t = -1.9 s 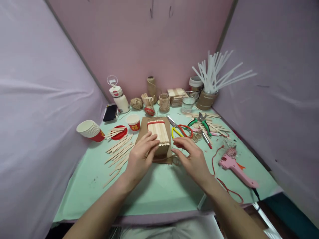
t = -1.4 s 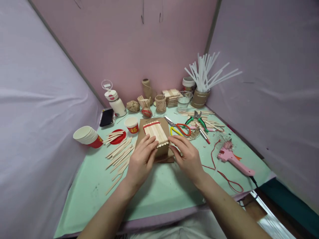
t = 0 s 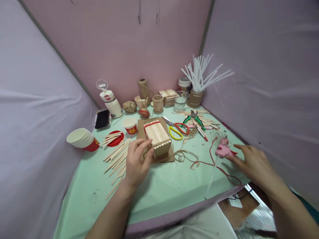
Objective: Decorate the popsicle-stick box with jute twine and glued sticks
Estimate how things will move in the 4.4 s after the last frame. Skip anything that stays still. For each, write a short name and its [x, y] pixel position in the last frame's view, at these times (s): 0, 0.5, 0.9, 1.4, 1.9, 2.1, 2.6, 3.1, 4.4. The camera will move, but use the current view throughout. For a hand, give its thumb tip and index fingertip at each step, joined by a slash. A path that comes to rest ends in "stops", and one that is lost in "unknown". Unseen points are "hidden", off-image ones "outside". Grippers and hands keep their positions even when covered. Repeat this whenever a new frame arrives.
pink hot glue gun: [225, 151] [226, 152] [238, 148] [204, 168] [188, 162] [184, 161] [182, 160] [181, 161] [178, 163]
length of jute twine: [178, 155] [179, 156] [179, 157] [176, 159] [172, 159] stops
left hand: [151, 150]/[152, 140] [151, 150]/[154, 142] [151, 148]/[157, 142] [154, 144]/[159, 140] [153, 145]/[157, 142] [152, 145]/[156, 142] stops
right hand: [226, 152]/[231, 146] [223, 156]/[227, 149] [236, 150]/[229, 148] [207, 173]/[198, 167] [194, 170]/[187, 163] [192, 169]/[186, 164] [191, 169]/[186, 167] [190, 168]/[185, 165] [188, 169]/[184, 164]

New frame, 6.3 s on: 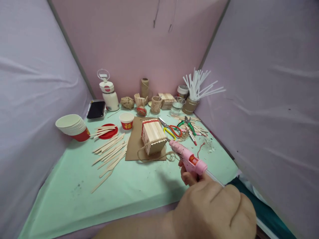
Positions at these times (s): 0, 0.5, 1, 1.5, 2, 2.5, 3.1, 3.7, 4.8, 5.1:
popsicle-stick box: [154, 136] [154, 136] [154, 136] [154, 136] [154, 136] [154, 136] [154, 135] [156, 143] stops
pink hot glue gun: [190, 160] [189, 162] [188, 164] [185, 158] [177, 139] [185, 142] [196, 146] [188, 151] [183, 151] [184, 150]
left hand: [244, 205]/[244, 205] [234, 195]/[240, 198] [209, 196]/[219, 192] [200, 191]/[210, 185] [193, 165]/[197, 162] [199, 167]/[204, 154] [146, 143]/[151, 136] [154, 133]/[154, 139] [152, 136]/[154, 136] [154, 136]/[155, 136]

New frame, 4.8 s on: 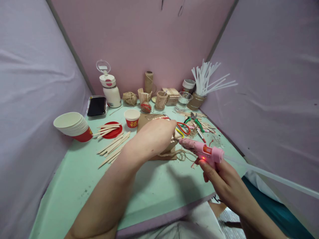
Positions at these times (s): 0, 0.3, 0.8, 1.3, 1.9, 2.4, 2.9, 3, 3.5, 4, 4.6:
popsicle-stick box: [168, 145] [168, 144] [168, 145] [168, 145] [168, 144] [168, 144] [167, 145] [167, 145] [172, 137] [171, 134] [172, 134]
pink hot glue gun: [204, 151] [204, 151] [204, 151] [203, 152] [202, 153] [199, 152] [198, 153] [198, 152] [206, 160] [230, 147] [246, 152]
length of jute twine: [179, 155] [179, 154] [179, 155] [179, 155] [179, 155] [180, 156] [180, 156] [180, 156] [170, 155] [188, 155] [191, 156]
left hand: [168, 136]/[170, 135] [169, 136]/[170, 136] [170, 135]/[169, 135] [171, 135]/[169, 135] [171, 133]/[170, 135] [170, 133]/[170, 134] [171, 133]/[170, 135] [172, 133]/[170, 135] [171, 129]/[169, 135] [169, 136]/[170, 136] [162, 145]/[171, 139]
right hand: [201, 162]/[203, 173] [201, 162]/[201, 172] [200, 162]/[203, 172] [199, 164]/[200, 171] [198, 164]/[202, 174] [196, 163]/[199, 173] [194, 164]/[199, 176] [194, 163]/[199, 176] [203, 172]/[198, 174] [227, 151]/[228, 153] [209, 148]/[206, 134]

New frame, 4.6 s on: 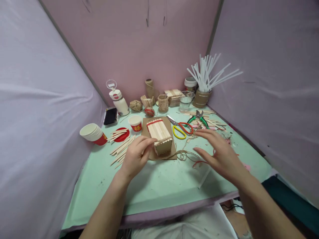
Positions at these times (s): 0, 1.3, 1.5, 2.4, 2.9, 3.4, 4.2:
length of jute twine: [180, 155] [163, 153] [165, 153] [166, 150] [173, 156] stops
left hand: [151, 146]/[158, 140] [149, 149]/[154, 144] [149, 149]/[152, 144] [157, 147]/[161, 143] [153, 144]/[148, 131] [159, 140]/[155, 128] unknown
right hand: [197, 147]/[195, 133] [171, 143]/[162, 136] [172, 144]/[165, 135] [169, 144]/[163, 143] [173, 140]/[172, 127] [171, 135]/[166, 129] [166, 144]/[165, 131]

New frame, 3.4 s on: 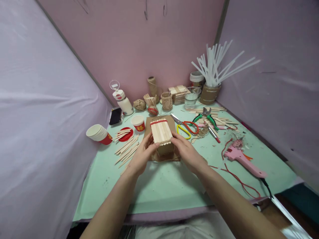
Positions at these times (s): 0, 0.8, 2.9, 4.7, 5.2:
length of jute twine: [168, 159] [168, 159] [168, 159] [168, 159] [181, 165]
right hand: [172, 137]/[167, 130] [166, 146]/[166, 132] [164, 140]/[168, 131] [179, 142]/[178, 135] [187, 145]/[184, 140]

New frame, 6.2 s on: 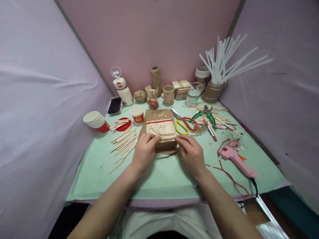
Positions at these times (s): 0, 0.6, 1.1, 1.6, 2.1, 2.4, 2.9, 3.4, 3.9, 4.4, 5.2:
pink hot glue gun: [233, 157] [233, 157] [233, 157] [233, 157] [231, 152] [242, 152] [211, 161] [196, 156] [194, 154] stops
length of jute twine: [170, 153] [171, 152] [173, 151] [178, 149] [178, 149] [176, 149] [169, 151] [162, 148] stops
left hand: [156, 141]/[162, 138] [157, 143]/[163, 138] [156, 142]/[162, 137] [155, 140]/[161, 139] [155, 137]/[162, 140] [163, 138]/[165, 135] [163, 131]/[163, 135] [164, 131]/[166, 131] [169, 129]/[167, 131] [168, 128]/[166, 131] [169, 129]/[164, 132]
right hand: [180, 143]/[173, 137] [180, 142]/[175, 135] [179, 142]/[174, 138] [231, 154]/[234, 149] [229, 156]/[234, 154] [240, 157]/[236, 153] [210, 171]/[203, 174] [195, 166]/[192, 172] [191, 162]/[191, 171] stops

